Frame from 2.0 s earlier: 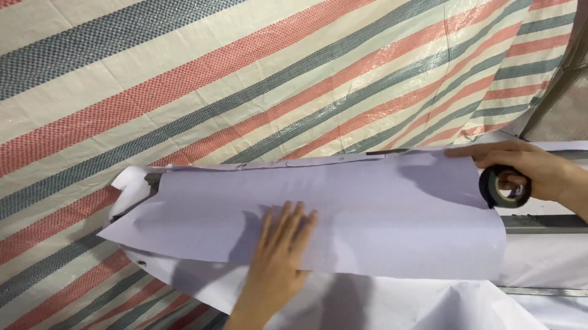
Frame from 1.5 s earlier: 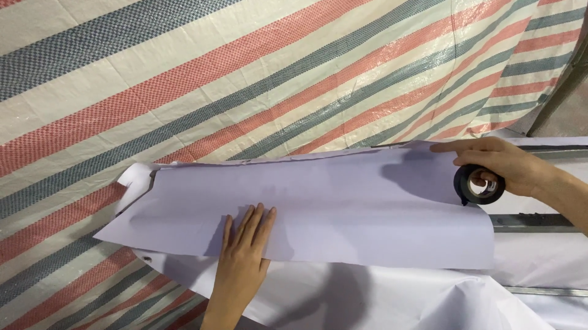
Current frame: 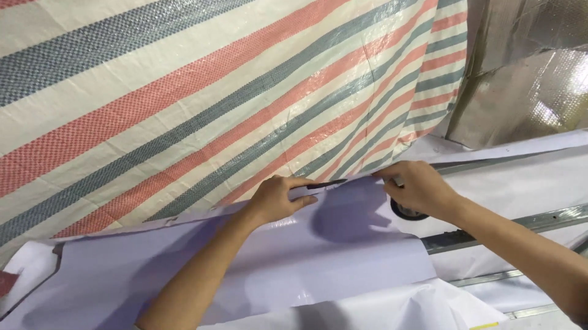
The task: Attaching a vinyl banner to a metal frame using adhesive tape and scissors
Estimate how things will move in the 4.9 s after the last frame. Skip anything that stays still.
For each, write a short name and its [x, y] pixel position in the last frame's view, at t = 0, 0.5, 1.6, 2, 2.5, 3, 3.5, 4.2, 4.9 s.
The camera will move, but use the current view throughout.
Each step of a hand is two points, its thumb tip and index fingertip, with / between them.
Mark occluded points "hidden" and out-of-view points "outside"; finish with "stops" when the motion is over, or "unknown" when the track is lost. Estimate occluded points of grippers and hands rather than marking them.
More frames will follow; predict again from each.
pale lavender vinyl sheet: [253, 257] [246, 260] [243, 286] [238, 284] [243, 307] [244, 305] [254, 311] [282, 290] outside
black tape roll: [408, 206] [442, 203] outside [421, 324] [421, 319] [421, 315] [453, 299] [491, 238] [485, 245]
left hand: [316, 200]/[318, 185] [306, 193]/[315, 188] [299, 198]/[314, 192] [311, 195]/[314, 192] [325, 193]/[310, 197] [324, 195]/[316, 193] [327, 217]/[325, 187] [203, 209]/[203, 212] [125, 244]/[130, 214]
right hand: [385, 187]/[375, 181] [425, 185]/[404, 174] [369, 322]/[374, 316] [368, 311]/[368, 302] outside/[384, 323] [402, 294]/[406, 282] [446, 272]/[444, 278] [461, 198]/[466, 211] [447, 213]/[443, 222]

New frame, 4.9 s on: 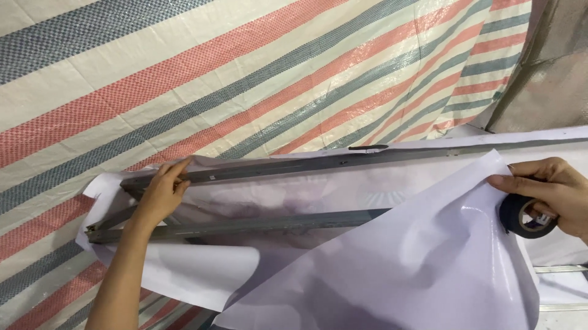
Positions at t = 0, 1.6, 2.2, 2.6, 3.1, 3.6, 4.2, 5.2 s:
pale lavender vinyl sheet: [413, 270] [437, 283] [355, 248] [317, 221] [311, 208] [311, 221] [304, 211] [303, 209]
black tape roll: [528, 215] [576, 224] outside [557, 181] [560, 174] [531, 177] [493, 166] [480, 165]
left hand: [188, 183]/[192, 158] [304, 301]/[280, 287] [176, 248]/[169, 235] [136, 198]/[135, 192] [112, 196]/[105, 192] [137, 192]/[136, 189] [148, 174]/[136, 168] [154, 171]/[149, 168]
right hand: [493, 183]/[487, 191] [547, 184]/[542, 195] [587, 155]/[571, 151] [504, 160]/[505, 158] [521, 146]/[526, 146] [483, 161]/[484, 162] [454, 153]/[464, 153] [446, 142]/[448, 143]

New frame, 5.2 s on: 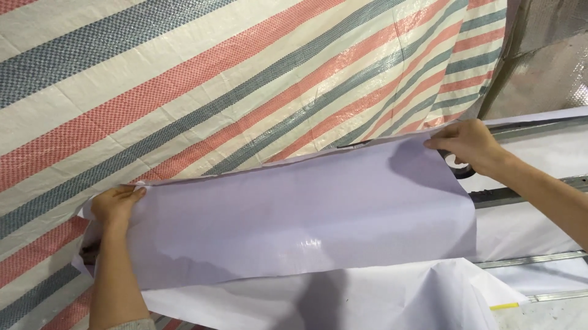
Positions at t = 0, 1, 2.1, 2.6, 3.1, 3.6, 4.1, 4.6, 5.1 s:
pale lavender vinyl sheet: [294, 220] [294, 208] [295, 209] [296, 209] [291, 208] [289, 209] [293, 209] [282, 210] [278, 216]
left hand: [142, 194]/[137, 190] [148, 189]/[151, 185] [125, 198]/[137, 193] [163, 193]/[162, 188] [156, 184]/[156, 194] [151, 187]/[152, 188] [153, 187]/[153, 188] [175, 165]/[151, 148] [348, 169]/[342, 130]
right hand: [426, 144]/[428, 145] [432, 140]/[414, 130] [427, 144]/[423, 140] [411, 145]/[429, 148] [420, 142]/[414, 142] [424, 144]/[414, 152] [424, 144]/[413, 151] [417, 143]/[410, 149] [415, 151]/[410, 150]

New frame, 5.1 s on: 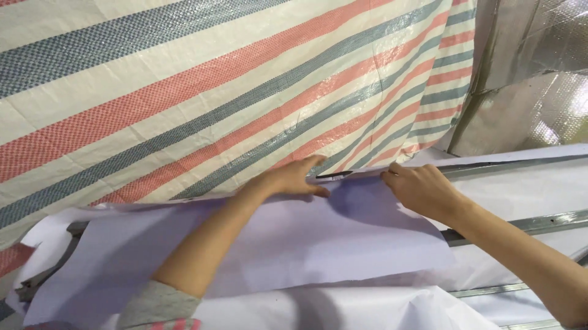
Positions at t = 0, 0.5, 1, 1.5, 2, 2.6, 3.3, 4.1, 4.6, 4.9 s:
black tape roll: hidden hidden hidden hidden hidden [399, 187] [359, 172] [345, 175] stops
left hand: [331, 200]/[326, 159] [331, 185]/[338, 179] [327, 181]/[339, 180] [327, 189]/[338, 186] [338, 183]/[335, 170] [341, 188]/[338, 182] [333, 191]/[338, 176] [327, 174]/[324, 158] [320, 170]/[311, 159] [317, 169]/[309, 158]
right hand: [396, 182]/[392, 181] [388, 184]/[388, 181] [380, 177]/[375, 158] [387, 186]/[389, 188] [392, 187]/[394, 194] [372, 167]/[375, 172] [359, 162]/[344, 150] [358, 186]/[332, 162] [347, 183]/[336, 161] [339, 180]/[340, 166]

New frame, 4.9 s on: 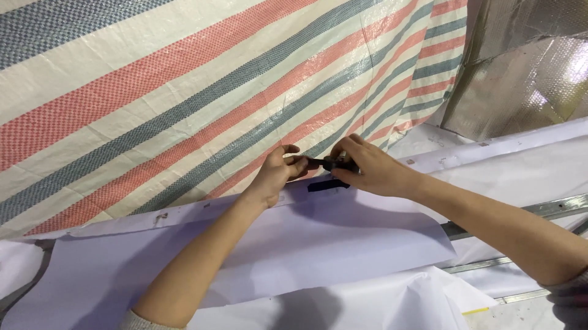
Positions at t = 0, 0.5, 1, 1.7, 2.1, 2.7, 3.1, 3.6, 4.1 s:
black tape roll: [342, 165] [341, 163] [344, 157] [353, 136] [353, 136] [366, 126] [406, 271] outside outside
left hand: [308, 161]/[300, 149] [312, 158]/[296, 148] [310, 155]/[295, 148] [307, 142]/[292, 132] [305, 143]/[291, 128] [311, 149]/[294, 121] [347, 313]/[316, 279] outside outside
right hand: [333, 174]/[334, 157] [335, 169]/[338, 167] [338, 167]/[340, 162] [343, 151]/[351, 143] [338, 154]/[351, 146] [354, 144]/[366, 136] [391, 307]/[409, 295] outside outside

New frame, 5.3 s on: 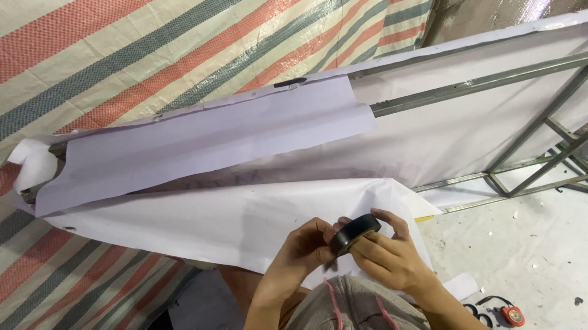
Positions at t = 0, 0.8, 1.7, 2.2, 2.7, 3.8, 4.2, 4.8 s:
black tape roll: [355, 235] [348, 238] [383, 268] [392, 274] [467, 248] hidden hidden hidden
small piece of black tape: hidden hidden hidden hidden hidden [321, 247] [337, 255] [338, 258]
left hand: [338, 250]/[330, 244] [336, 263]/[347, 283] [323, 294]/[341, 276] [337, 264]/[340, 273] [202, 257]/[204, 253] [321, 250]/[307, 224] [335, 259]/[314, 227] [335, 270]/[324, 238]
right hand: [353, 247]/[360, 257] [350, 256]/[351, 255] [374, 288]/[381, 286] [385, 303]/[396, 297] [467, 262]/[460, 260] [478, 237]/[481, 226] [344, 263]/[345, 258] [345, 248]/[346, 248]

